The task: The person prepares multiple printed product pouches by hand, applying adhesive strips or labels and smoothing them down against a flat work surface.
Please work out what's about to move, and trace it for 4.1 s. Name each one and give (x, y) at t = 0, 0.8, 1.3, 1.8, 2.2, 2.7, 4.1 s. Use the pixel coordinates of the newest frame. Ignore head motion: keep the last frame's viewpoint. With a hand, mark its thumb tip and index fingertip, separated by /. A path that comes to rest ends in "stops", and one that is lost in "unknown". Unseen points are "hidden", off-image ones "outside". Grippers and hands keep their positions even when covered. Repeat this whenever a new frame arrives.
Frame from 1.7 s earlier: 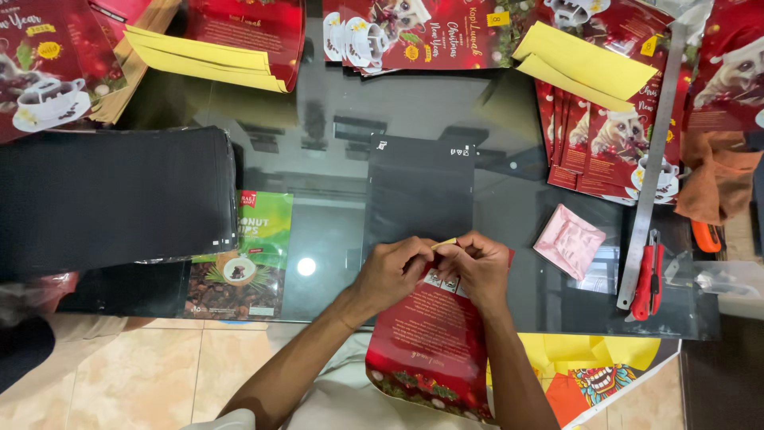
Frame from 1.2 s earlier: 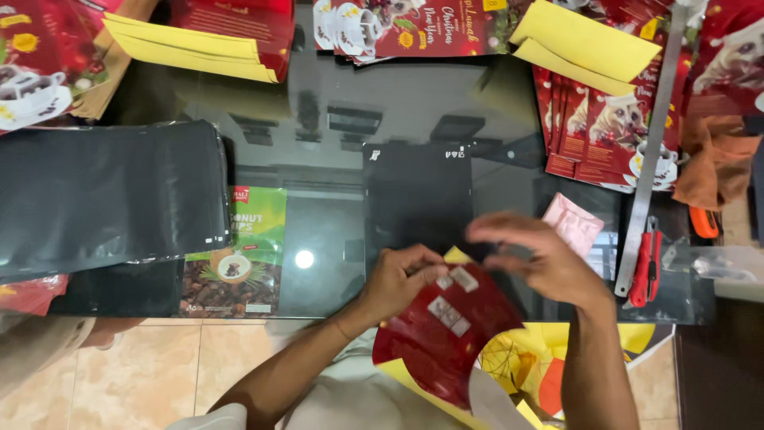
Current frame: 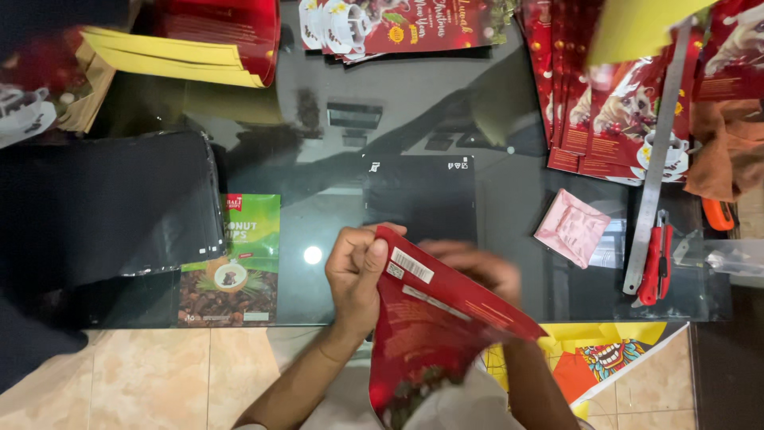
red back label with barcode: (436, 332) (443, 272) (429, 229) (426, 213) (423, 194) (423, 192) (434, 258)
black pouch: (420, 205) (420, 205) (420, 205) (420, 205) (420, 205) (420, 205) (436, 258)
yellow backing sheet: hidden hidden (456, 266) (456, 227) (462, 188) (458, 186) (517, 253)
left hand: (380, 240)/(380, 251) (393, 202)/(391, 215) (370, 168)/(368, 185) (368, 166)/(370, 185) (369, 163)/(370, 182) (368, 160)/(370, 179) (359, 304)/(385, 207)
right hand: (487, 323)/(446, 257) (500, 192)/(496, 177) (470, 168)/(492, 134) (466, 163)/(468, 152) (467, 164)/(472, 155) (460, 159)/(464, 152) (426, 166)/(421, 171)

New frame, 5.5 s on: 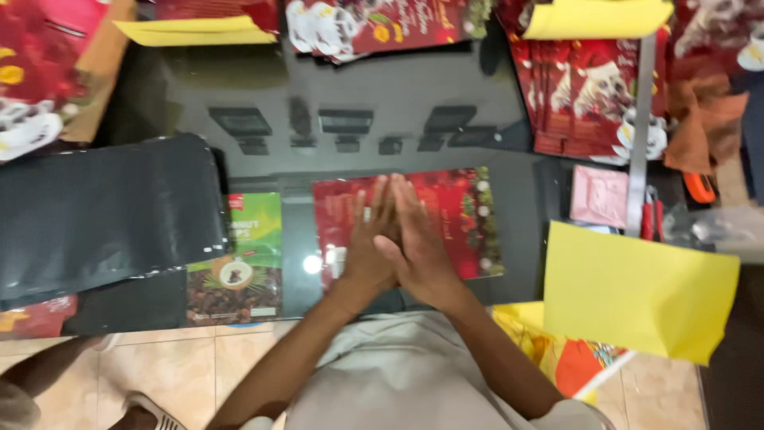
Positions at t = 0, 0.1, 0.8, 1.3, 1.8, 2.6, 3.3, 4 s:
red back label with barcode: (412, 227) (412, 222) (382, 209) (406, 206) (420, 192) (420, 198) (421, 203) (429, 205)
black pouch: (412, 227) (413, 222) (383, 208) (406, 205) (419, 193) (423, 202) (424, 206) (434, 207)
pink square squeegee pad: (599, 196) (599, 196) (599, 196) (543, 244) (450, 274) (425, 221) (402, 172) (357, 161)
left hand: (414, 237)/(413, 192) (412, 238)/(412, 190) (354, 285)/(351, 233) (457, 334)/(460, 289) (449, 302)/(468, 284) (462, 309)/(479, 293) (455, 307)/(481, 284) (444, 326)/(478, 294)
right hand: (378, 234)/(391, 182) (375, 227)/(393, 174) (560, 264)/(590, 189) (535, 263)/(543, 212) (452, 281)/(442, 257) (440, 236)/(423, 206) (412, 166)/(394, 154) (363, 156)/(358, 156)

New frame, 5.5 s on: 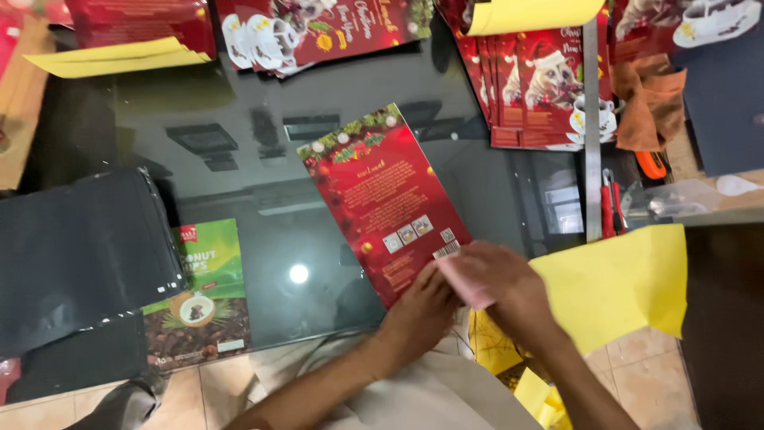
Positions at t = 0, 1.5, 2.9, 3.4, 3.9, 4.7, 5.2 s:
red back label with barcode: (384, 203) (346, 244) (330, 244) (333, 246) (340, 319) hidden hidden
black pouch: (384, 203) (346, 244) (330, 245) (334, 245) (340, 319) (344, 12) (322, 10)
pink square squeegee pad: (466, 281) (410, 275) (408, 197) (477, 302) (499, 202) stops
left hand: (451, 318)/(467, 287) (391, 343)/(400, 297) (422, 260)/(392, 182) (399, 236)/(384, 171) (403, 353)/(404, 266) outside (320, 109)/(329, 86)
right hand: (476, 275)/(457, 259) (413, 270)/(395, 253) (410, 198)/(401, 186) (502, 299)/(453, 294) (404, 295)/(399, 261) (501, 201)/(495, 194) (616, 27)/outside

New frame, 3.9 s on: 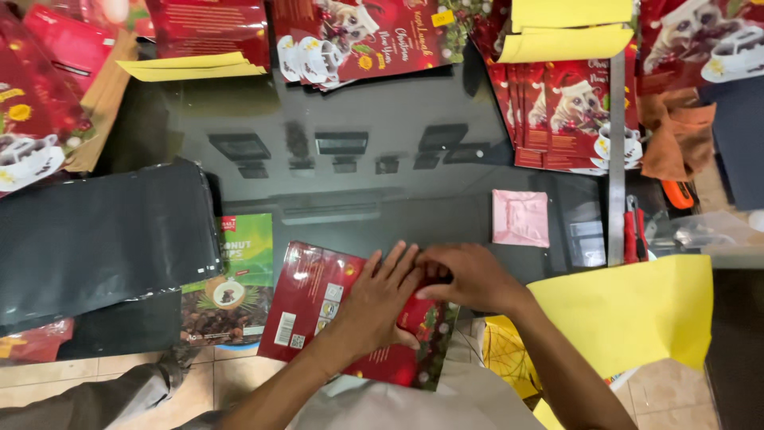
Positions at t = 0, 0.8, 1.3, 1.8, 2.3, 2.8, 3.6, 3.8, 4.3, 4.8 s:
black pouch: (356, 315) (388, 33) (364, 38) stops
black pouch: (101, 245) (101, 245) (101, 245) (101, 245) (89, 253) (326, 264) (342, 281) (369, 259) (368, 232) (368, 232)
red Kopi Luwak Christmas front label: hidden hidden hidden (524, 77) (522, 83) (543, 56) (612, 20) (680, 39) (491, 236) (441, 339)
yellow backing sheet: hidden hidden hidden (506, 71) (504, 85) (525, 59) (612, 20) (674, 30) (431, 232) (419, 243)
left hand: (414, 355)/(421, 270) (354, 5)/(364, 10) (354, 119)/(364, 99) (320, 200)/(326, 187) (201, 276)/(158, 247) (389, 293)/(394, 252) (380, 294)/(406, 254) (409, 250)/(398, 205) (434, 268)/(423, 219) (409, 274)/(408, 283)
right hand: (420, 297)/(417, 264) (519, 215)/(513, 208) (638, 59)/(648, 33) (540, 107)/(535, 89) (534, 101)/(537, 99) (573, 63)/(600, 85) (643, 1)/(631, 4) (721, 27)/(701, 28) (415, 280)/(427, 207) (410, 294)/(403, 249)

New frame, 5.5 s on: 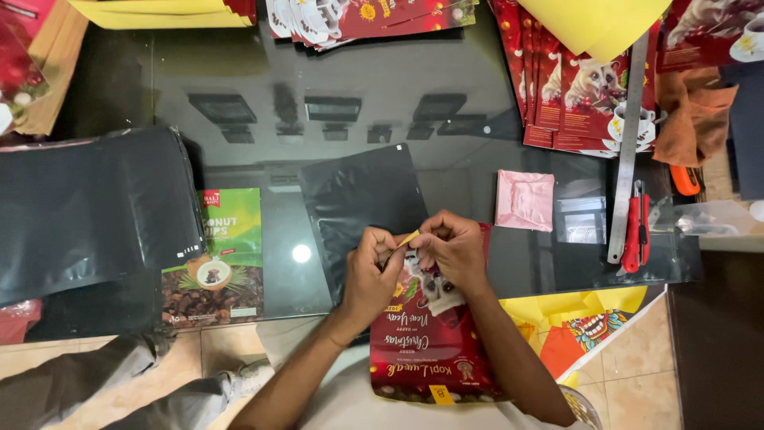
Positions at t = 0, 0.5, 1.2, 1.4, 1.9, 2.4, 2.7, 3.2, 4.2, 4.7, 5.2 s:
black pouch: (364, 215) (364, 215) (364, 215) (364, 215) (364, 215) hidden hidden hidden (402, 236) (418, 250) (440, 255)
red Kopi Luwak Christmas front label: (432, 322) (428, 329) (399, 295) (399, 273) (381, 226) (379, 226) (381, 228) (381, 228) (406, 241) (424, 251) (438, 256)
yellow backing sheet: (408, 239) (425, 241) (417, 278) (414, 289) (408, 316) hidden hidden hidden hidden hidden (410, 186)
left hand: (401, 251)/(393, 248) (414, 257)/(415, 251) (323, 237)/(322, 244) (323, 210)/(332, 224) (314, 163)/(314, 182) (315, 161)/(316, 179) (315, 161)/(317, 179) (313, 162)/(316, 180) (314, 226)/(325, 201) (355, 295)/(351, 287) (350, 240)/(371, 198)
right hand: (410, 236)/(420, 236) (458, 251)/(452, 216) (496, 251)/(458, 193) (456, 197)/(460, 188) (415, 160)/(409, 148) (417, 159)/(413, 146) (420, 160)/(415, 147) (420, 158)/(414, 147) (396, 186)/(397, 154) (361, 178)/(387, 142) (345, 295)/(341, 242)

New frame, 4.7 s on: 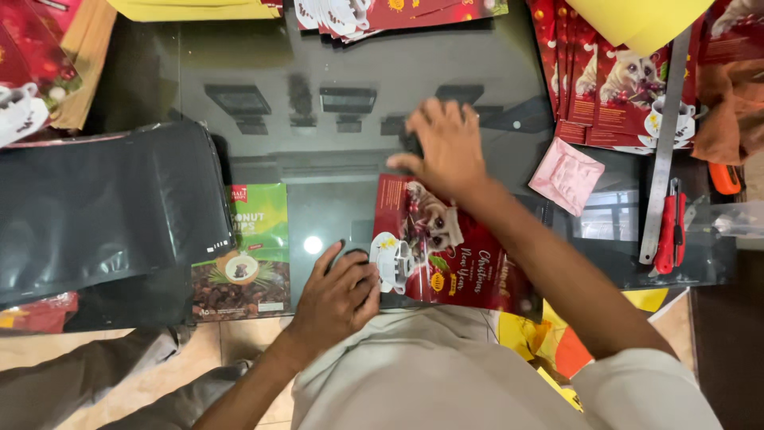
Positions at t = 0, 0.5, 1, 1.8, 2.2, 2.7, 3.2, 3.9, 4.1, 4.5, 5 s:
pink square squeegee pad: (567, 176) (567, 176) (567, 176) (567, 176) (567, 176) (565, 176) (446, 276) (438, 259) (421, 128) (427, 281) (410, 259)
black pouch: (451, 245) (481, 250) (459, 251) (448, 227) (453, 215) (427, 213) (432, 180) (429, 172) (428, 175) (425, 173) (423, 170)
red Kopi Luwak Christmas front label: (451, 245) (467, 250) (431, 246) (422, 222) (426, 212) (411, 207) (429, 183) (428, 181) (428, 185) (429, 179) (430, 172)
yellow backing sheet: hidden (434, 177) (471, 230) (708, 292) (679, 274) stops
left hand: (381, 288)/(377, 279) (375, 231)/(399, 189) (425, 265)/(391, 186) (422, 219)/(393, 177) (424, 229)/(398, 179) (373, 270)/(380, 240) (447, 302)/(461, 284) (448, 302)/(464, 286) (456, 294)/(482, 272) (447, 304)/(466, 292) (447, 302)/(460, 294)
right hand: (388, 169)/(414, 131) (371, 288)/(368, 234) (498, 262)/(493, 249) (661, 271)/(669, 250) (434, 201)/(454, 156) (543, 205)/(580, 157) (459, 279)/(440, 252) (443, 246)/(435, 231) (440, 127)/(417, 114) (438, 270)/(420, 247) (404, 233)/(418, 241)

